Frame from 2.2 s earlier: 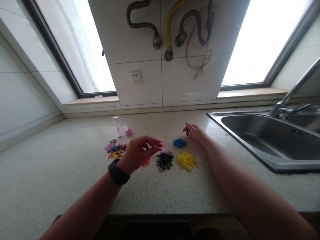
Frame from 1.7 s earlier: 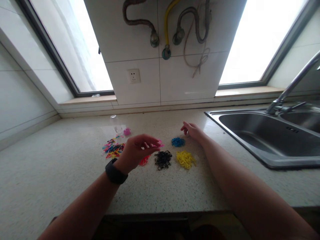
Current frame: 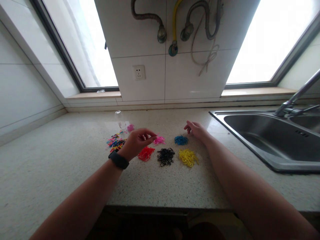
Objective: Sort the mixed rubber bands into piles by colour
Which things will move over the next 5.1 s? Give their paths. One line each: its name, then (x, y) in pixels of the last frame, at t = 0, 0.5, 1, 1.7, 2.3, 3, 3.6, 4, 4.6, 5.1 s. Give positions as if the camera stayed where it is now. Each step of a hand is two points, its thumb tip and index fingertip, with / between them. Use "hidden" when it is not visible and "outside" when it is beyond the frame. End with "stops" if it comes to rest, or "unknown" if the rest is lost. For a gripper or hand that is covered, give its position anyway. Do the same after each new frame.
red rubber band: hidden hidden hidden hidden hidden hidden hidden (128, 141) (153, 135) (162, 131)
left hand: (157, 138)/(156, 137) (153, 141)/(154, 139) (153, 143)/(157, 141) (149, 138)/(150, 139) (125, 120)/(132, 127) (112, 116)/(123, 124) (113, 116)/(123, 125) (114, 116)/(123, 125) (118, 118)/(126, 126) (119, 119)/(126, 128)
right hand: (186, 121)/(185, 130) (186, 121)/(184, 130) (186, 121)/(184, 130) (186, 122)/(184, 130) (185, 123)/(184, 131) (165, 126)/(165, 129) (130, 141)/(131, 140) (129, 141)/(130, 140) (154, 135)/(154, 136) (165, 130)/(165, 130)

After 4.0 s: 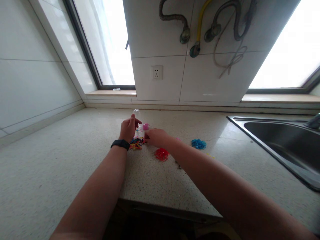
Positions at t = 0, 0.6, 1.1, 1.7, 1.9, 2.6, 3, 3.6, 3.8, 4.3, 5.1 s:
red rubber band: (145, 140) (174, 136) (187, 133) (186, 137) (184, 138) (182, 139) (166, 146) hidden hidden hidden hidden
left hand: (134, 115)/(141, 124) (138, 117)/(143, 125) (139, 118)/(143, 126) (138, 117)/(143, 126) (138, 118)/(143, 126) (139, 117)/(144, 127) (139, 118)/(144, 127) (140, 118)/(145, 127) (140, 118)/(145, 126) (142, 119)/(145, 128) (141, 132)/(139, 134)
right hand: (146, 140)/(146, 139) (176, 136)/(175, 137) (191, 133)/(189, 133) (189, 137)/(189, 135) (188, 138)/(188, 136) (184, 141)/(183, 140) (172, 161)/(164, 148) (169, 162)/(162, 151) (173, 154)/(166, 147) (189, 134)/(185, 133) (217, 121)/(211, 129)

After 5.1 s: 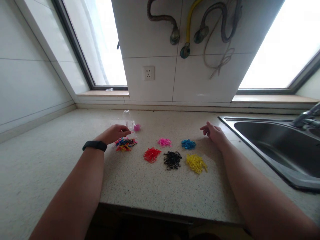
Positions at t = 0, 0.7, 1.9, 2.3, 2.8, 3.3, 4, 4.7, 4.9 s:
black rubber band: hidden hidden (135, 136) (146, 136) (154, 139) (157, 135) (159, 138) (165, 140) (165, 140)
black rubber band: hidden hidden (135, 137) (146, 136) (154, 139) (158, 135) (159, 139) (166, 141) (166, 140)
left hand: (131, 133)/(130, 135) (129, 141)/(130, 141) (136, 135)/(136, 136) (143, 138)/(146, 137) (151, 138)/(154, 137) (155, 136)/(155, 135) (157, 136)/(155, 138) (165, 139)/(161, 141) (166, 140)/(163, 141)
right hand: (206, 121)/(201, 129) (204, 121)/(199, 130) (202, 122)/(199, 131) (202, 122)/(199, 131) (201, 122)/(198, 131) (200, 123)/(198, 131) (199, 123)/(197, 131) (166, 144)/(166, 144) (165, 143)/(166, 144)

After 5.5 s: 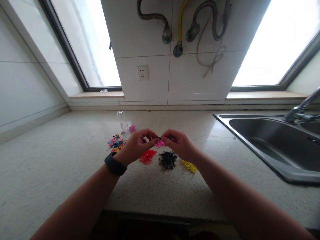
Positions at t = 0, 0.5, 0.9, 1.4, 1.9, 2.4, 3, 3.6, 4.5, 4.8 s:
black rubber band: (159, 138) (159, 137) (159, 138) (159, 137) (160, 141) (160, 143) (162, 145) (165, 149) (164, 154) hidden
black rubber band: (161, 138) (162, 135) (164, 133) (165, 133) (166, 132) (167, 132) stops
left hand: (159, 141)/(157, 140) (159, 141)/(157, 140) (159, 139)/(160, 139) (156, 136)/(159, 139) (159, 141)/(157, 149) (159, 143)/(159, 149) (160, 145)/(161, 148) (163, 150)/(164, 151) (162, 155)/(162, 155) (161, 157)/(162, 156)
right hand: (162, 139)/(161, 142) (164, 135)/(165, 139) (167, 132)/(167, 137) (168, 130)/(168, 135) stops

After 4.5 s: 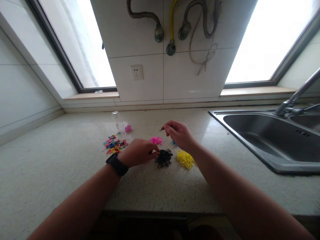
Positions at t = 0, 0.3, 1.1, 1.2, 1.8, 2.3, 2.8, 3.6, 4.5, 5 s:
left hand: (158, 153)/(158, 153) (156, 155)/(157, 154) (154, 150)/(153, 151) (153, 150)/(152, 150) (152, 148)/(150, 149) stops

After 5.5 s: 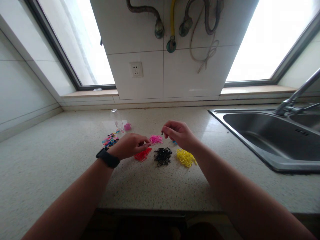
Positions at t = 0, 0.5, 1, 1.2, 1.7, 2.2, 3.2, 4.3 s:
black rubber band: (162, 133) (162, 134) (160, 140) (159, 146) hidden hidden hidden hidden
left hand: (150, 146)/(149, 147) (150, 145)/(149, 147) (150, 145)/(148, 147) (150, 145)/(148, 147) (150, 146)/(149, 146) (147, 144)/(147, 145) (124, 134)/(124, 135) (121, 138)/(120, 139)
right hand: (162, 128)/(163, 134) (161, 129)/(163, 135) (159, 137)/(160, 140) (160, 145)/(162, 147) (162, 148)/(164, 149) (168, 137)/(169, 139) (186, 123)/(184, 127) (185, 124)/(184, 127)

